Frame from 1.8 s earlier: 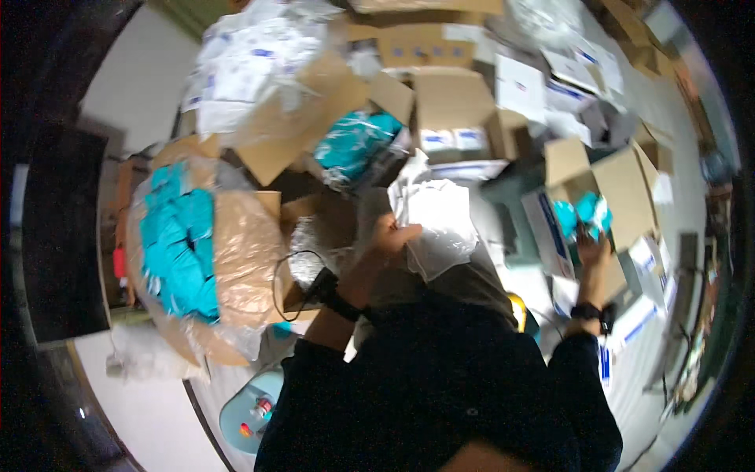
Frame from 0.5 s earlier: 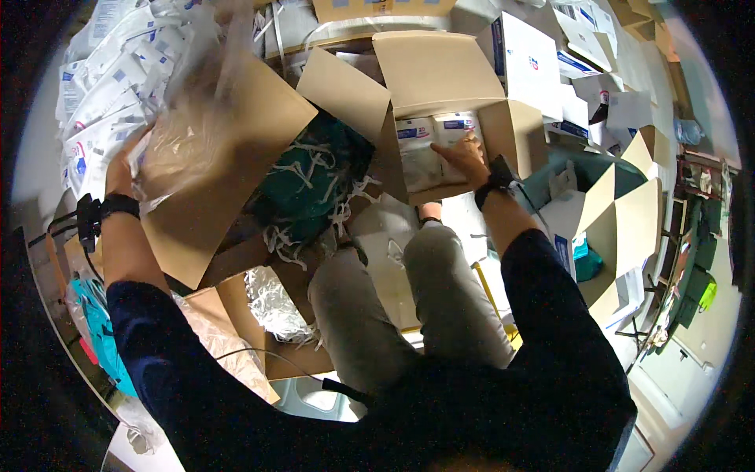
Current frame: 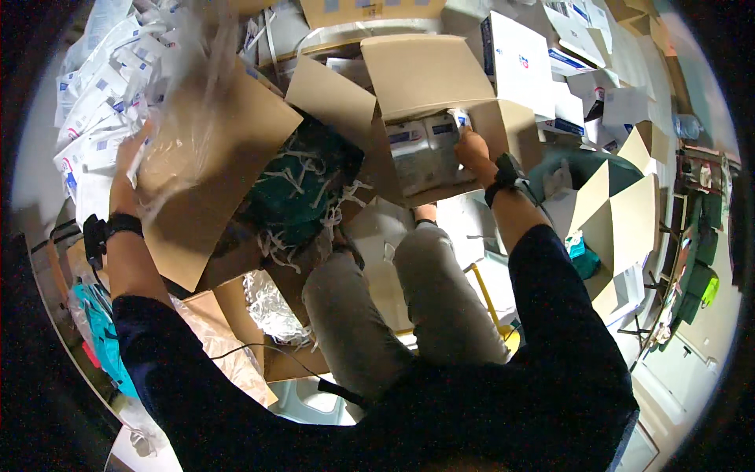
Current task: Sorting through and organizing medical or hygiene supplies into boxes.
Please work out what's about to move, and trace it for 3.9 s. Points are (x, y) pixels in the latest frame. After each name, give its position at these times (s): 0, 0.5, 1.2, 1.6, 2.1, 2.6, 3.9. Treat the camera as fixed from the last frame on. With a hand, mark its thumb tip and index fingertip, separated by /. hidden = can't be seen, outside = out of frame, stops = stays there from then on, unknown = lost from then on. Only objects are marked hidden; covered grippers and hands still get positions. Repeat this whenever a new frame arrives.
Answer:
white mask pouch: (461, 127) (483, 211) (469, 422) (470, 436) (476, 403) (477, 450) (514, 384)
left hand: (150, 130)/(147, 133) (186, 159)/(174, 135) (441, 344)/(441, 332) (448, 360)/(459, 348) (464, 380)/(468, 378) (458, 396)/(455, 389) (488, 318)/(487, 308)
right hand: (457, 144)/(463, 138) (478, 192)/(471, 189) (474, 342)/(477, 329) (460, 360)/(462, 358) (444, 305)/(451, 301) (460, 371)/(451, 361) (538, 377)/(569, 386)

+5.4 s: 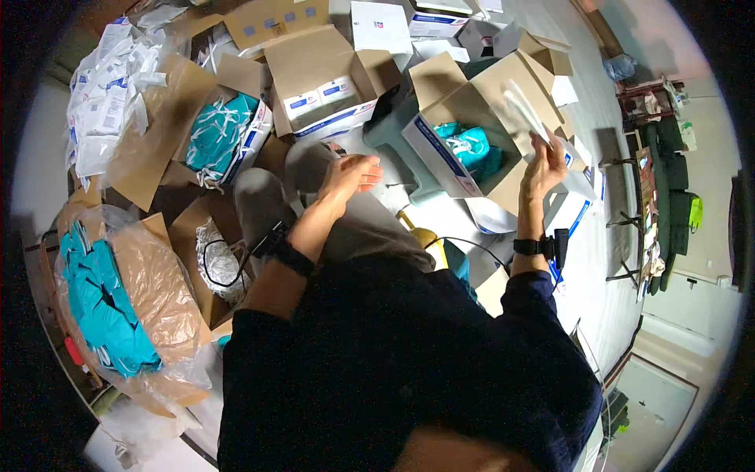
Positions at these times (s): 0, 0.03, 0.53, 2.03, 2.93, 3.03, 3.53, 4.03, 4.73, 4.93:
white mask pouch: (526, 112) (517, 109) (263, 119) (125, 91) hidden hidden hidden hidden hidden hidden
white mask pouch: (335, 91) (335, 91) (335, 91) (358, 101) (287, 197) (300, 206) (322, 228) (329, 219) (328, 219) (326, 226)
left hand: (376, 152)/(381, 157) (375, 151)/(382, 158) (258, 129)/(254, 123) (147, 86)/(149, 95) (292, 176)/(297, 170) (305, 184)/(307, 176) (326, 197)/(315, 187) (317, 188)/(312, 191) (308, 210)/(301, 215) (312, 204)/(309, 212)
right hand: (538, 139)/(539, 128) (536, 141)/(537, 125) (375, 151)/(362, 139) (354, 99)/(357, 97) (307, 163)/(301, 146) (297, 167)/(292, 149) (308, 185)/(307, 179) (308, 174)/(316, 175) (314, 179)/(310, 177) (305, 192)/(303, 188)

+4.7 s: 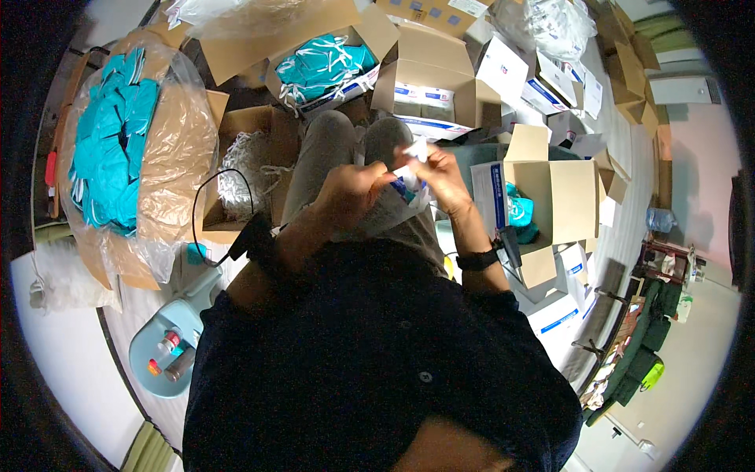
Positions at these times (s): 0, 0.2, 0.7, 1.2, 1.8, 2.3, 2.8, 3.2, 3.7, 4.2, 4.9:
white mask pouch: (398, 198) (390, 203) (410, 175) (380, 127) (375, 156) (363, 156) (369, 166) (366, 175) (433, 148) (431, 126) outside
teal face mask: hidden hidden hidden (386, 124) (354, 159) (346, 152) (356, 172) (340, 184) (326, 114) (336, 58) (335, 61)
left hand: (392, 181)/(381, 181) (392, 178)/(381, 183) (404, 196)/(391, 190) (335, 134)/(338, 138) (361, 161)/(364, 151) (344, 159)/(344, 141) (354, 178)/(356, 158) (346, 192)/(343, 175) (311, 113)/(303, 107) (336, 49)/(320, 53) outside
right hand: (409, 160)/(404, 155) (396, 164)/(395, 161) (424, 128)/(419, 133) (390, 179)/(385, 158) (400, 178)/(398, 168) (393, 174)/(391, 169) (394, 183)/(390, 175) (391, 187)/(388, 183) (456, 171)/(455, 167) (447, 145)/(445, 143) (429, 119)/(422, 119)

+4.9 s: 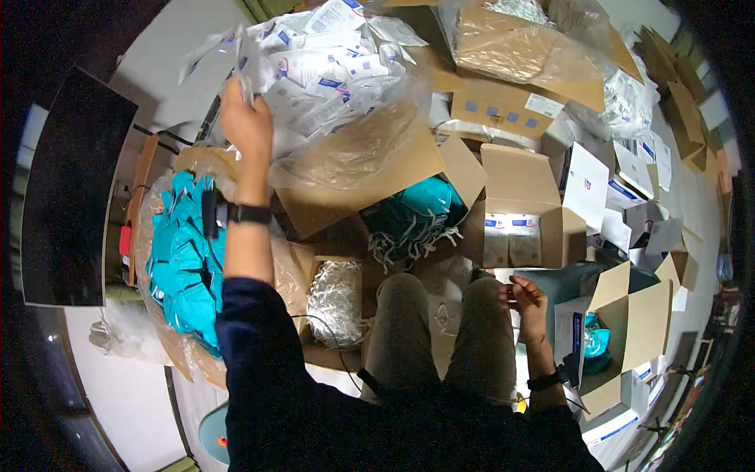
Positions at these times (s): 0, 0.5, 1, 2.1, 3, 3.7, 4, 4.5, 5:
white mask pouch: (239, 65) (290, 130) (294, 131) hidden hidden hidden hidden hidden hidden
white mask pouch: (497, 240) (497, 240) (489, 240) (503, 348) (471, 351) (458, 399) (451, 408) (458, 383) (464, 406)
teal face mask: hidden hidden hidden hidden hidden (462, 382) (461, 394) (466, 399) (472, 403)
left hand: (262, 91)/(248, 85) (299, 119)/(312, 118) (300, 120)/(300, 128) (492, 320)/(487, 312) (467, 357)/(465, 350) (454, 369)/(451, 358) (453, 374)/(453, 364) (466, 366)/(454, 363) (451, 379)/(448, 370)
right hand: (518, 284)/(511, 280) (520, 251)/(523, 250) (489, 239)/(500, 237) (508, 333)/(512, 312) (474, 305)/(476, 307) (475, 356)/(479, 348) (463, 364)/(462, 361) (468, 323)/(470, 328) (479, 340)/(473, 333)

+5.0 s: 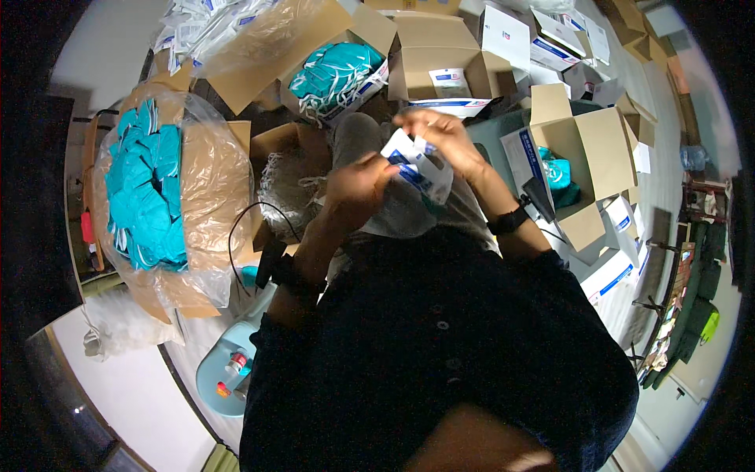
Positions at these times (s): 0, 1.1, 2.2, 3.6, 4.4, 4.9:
white mask pouch: (413, 183) (418, 178) (564, 149) (385, 120) (232, 20) hidden
teal face mask: (429, 204) (430, 145) (556, 152) (553, 171) stops
left hand: (395, 171)/(389, 165) (379, 137)/(385, 143) (509, 106)/(510, 131) (398, 136)/(397, 117) (230, 36)/(229, 36) (241, 32)/(243, 38)
right hand: (412, 127)/(405, 126) (465, 112)/(453, 121) (604, 182)/(605, 170) (419, 70)/(392, 80) (439, 97)/(456, 94) (451, 86)/(457, 88)

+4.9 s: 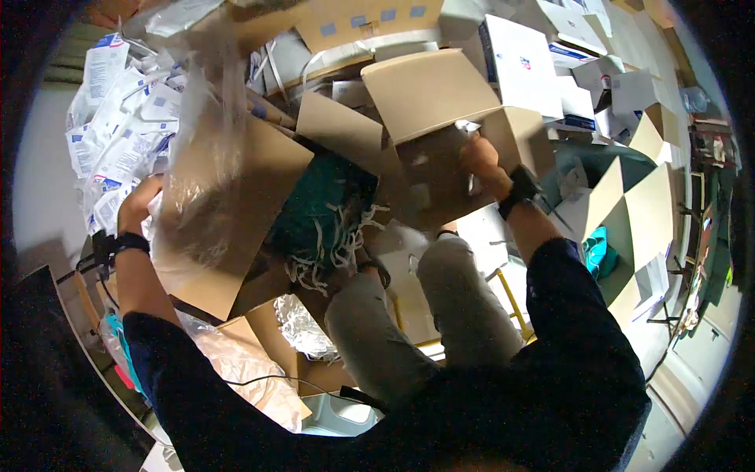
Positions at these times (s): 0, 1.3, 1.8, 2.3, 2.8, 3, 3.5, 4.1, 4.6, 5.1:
white mask pouch: (470, 147) (451, 346) (479, 334) (445, 398) (455, 388) (447, 378) (489, 321) (146, 242) hidden hidden
teal face mask: hidden hidden hidden hidden (433, 298) (396, 270) (310, 204) stops
left hand: (166, 180)/(176, 174) (458, 346)/(448, 334) (496, 410)/(499, 413) (399, 433)/(408, 423) (443, 409)/(440, 403) (425, 389)/(423, 377) (297, 286)/(308, 270) (187, 295)/(161, 282) (386, 302)/(366, 286) (357, 298)/(342, 287)
right hand: (465, 145)/(471, 143) (468, 347)/(466, 340) (488, 258)/(487, 260) (482, 383)/(465, 371) (471, 372)/(465, 366) (470, 365)/(468, 362) (521, 327)/(517, 322) (464, 311)/(461, 302) (468, 229)/(481, 209) (452, 199)/(451, 192)

